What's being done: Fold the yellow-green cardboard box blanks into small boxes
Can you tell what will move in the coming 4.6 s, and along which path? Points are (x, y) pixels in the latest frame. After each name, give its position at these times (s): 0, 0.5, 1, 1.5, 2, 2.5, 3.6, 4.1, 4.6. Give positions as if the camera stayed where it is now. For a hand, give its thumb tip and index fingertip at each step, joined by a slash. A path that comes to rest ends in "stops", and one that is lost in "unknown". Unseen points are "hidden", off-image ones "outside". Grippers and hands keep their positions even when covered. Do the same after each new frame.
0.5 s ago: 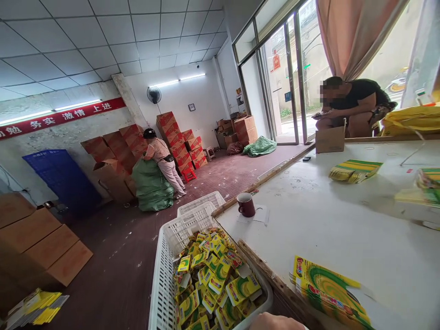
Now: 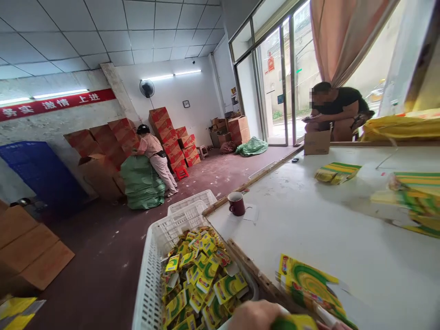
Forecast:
yellow-green cardboard box: (311, 284) (306, 278) (306, 284) (276, 324) outside (276, 326) outside outside outside
left hand: (275, 329)/(276, 312) (249, 310)/(241, 283) outside (248, 293)/(274, 292) (285, 319)/outside outside/(281, 320) outside outside/(308, 327) outside

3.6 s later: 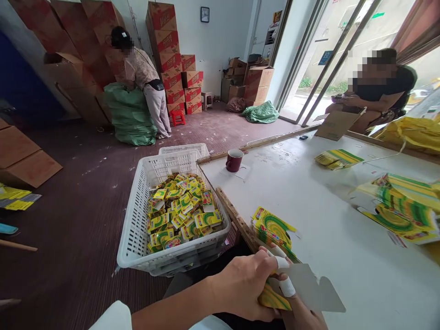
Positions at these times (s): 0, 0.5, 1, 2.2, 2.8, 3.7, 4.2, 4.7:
yellow-green cardboard box: (280, 290) (269, 275) (266, 269) hidden hidden hidden hidden hidden
yellow-green cardboard box: (274, 228) (274, 228) (274, 228) (246, 246) (277, 259) (281, 262) (283, 264) (269, 260)
left hand: (281, 328)/(286, 273) (264, 294)/(268, 250) (265, 293)/(264, 254) (238, 226)/(257, 237) (252, 242)/(257, 226) unknown
right hand: (277, 272)/(270, 249) (274, 282)/(266, 259) (279, 284)/(270, 270) (250, 272)/(258, 246) (292, 277)/(286, 265) unknown

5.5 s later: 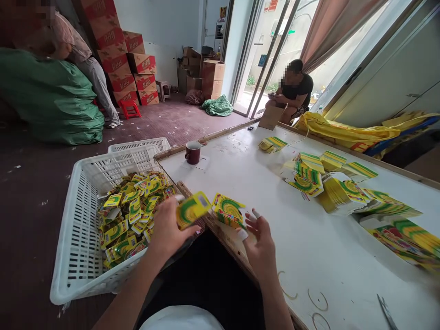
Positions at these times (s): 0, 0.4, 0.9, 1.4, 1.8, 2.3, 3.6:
yellow-green cardboard box: (229, 211) (229, 209) (198, 233) (222, 234) (221, 247) (236, 255) (224, 248)
left hand: (197, 226)/(185, 204) (205, 234)/(198, 217) (188, 215)/(203, 221) (213, 222)/(215, 223) (227, 273)/(224, 231) (231, 279)/(231, 244) (225, 268)/(223, 241)
right hand: (237, 230)/(247, 213) (244, 225)/(244, 212) (202, 261)/(210, 233) (233, 243)/(230, 237) (232, 255)/(226, 244) unknown

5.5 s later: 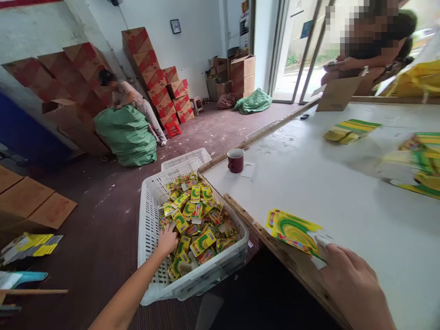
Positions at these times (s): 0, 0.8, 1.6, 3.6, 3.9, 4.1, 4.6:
yellow-green cardboard box: (297, 232) (296, 228) hidden (268, 264) (292, 280) (323, 300) outside
pile of folded yellow-green boxes: (195, 223) (193, 215) (194, 221) (202, 230) stops
left hand: (180, 241)/(178, 236) (194, 258)/(198, 252) (211, 225)/(210, 218) (256, 266)/(269, 245) unknown
right hand: (325, 262)/(315, 248) (327, 257)/(309, 235) unknown

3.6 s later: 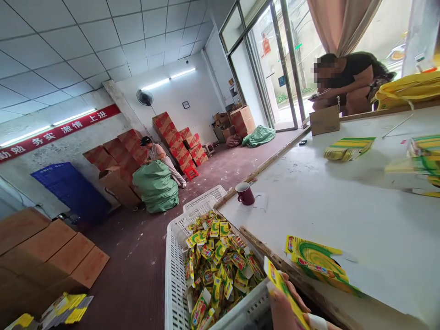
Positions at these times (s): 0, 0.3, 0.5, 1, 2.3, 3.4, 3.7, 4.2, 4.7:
yellow-green cardboard box: (287, 295) (308, 306) (333, 320) outside (315, 326) hidden hidden hidden hidden
yellow-green cardboard box: (318, 258) (318, 258) (318, 258) (318, 258) (318, 258) (275, 300) (305, 311) (316, 315) outside

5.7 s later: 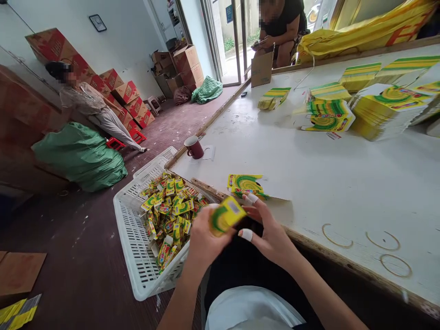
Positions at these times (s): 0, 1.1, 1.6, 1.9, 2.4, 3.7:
yellow-green cardboard box: (246, 185) (218, 219) (240, 216) (250, 222) (248, 232) (239, 221)
left hand: (224, 223)/(211, 205) (206, 220)/(217, 209) (248, 243)/(225, 201) (254, 247)/(240, 218) (252, 248)/(246, 218) (240, 231)/(230, 210)
right hand: (242, 222)/(246, 195) (231, 237)/(227, 221) (257, 219)/(246, 226) (257, 217)/(260, 194) (244, 234)/(236, 208) (252, 223)/(249, 202)

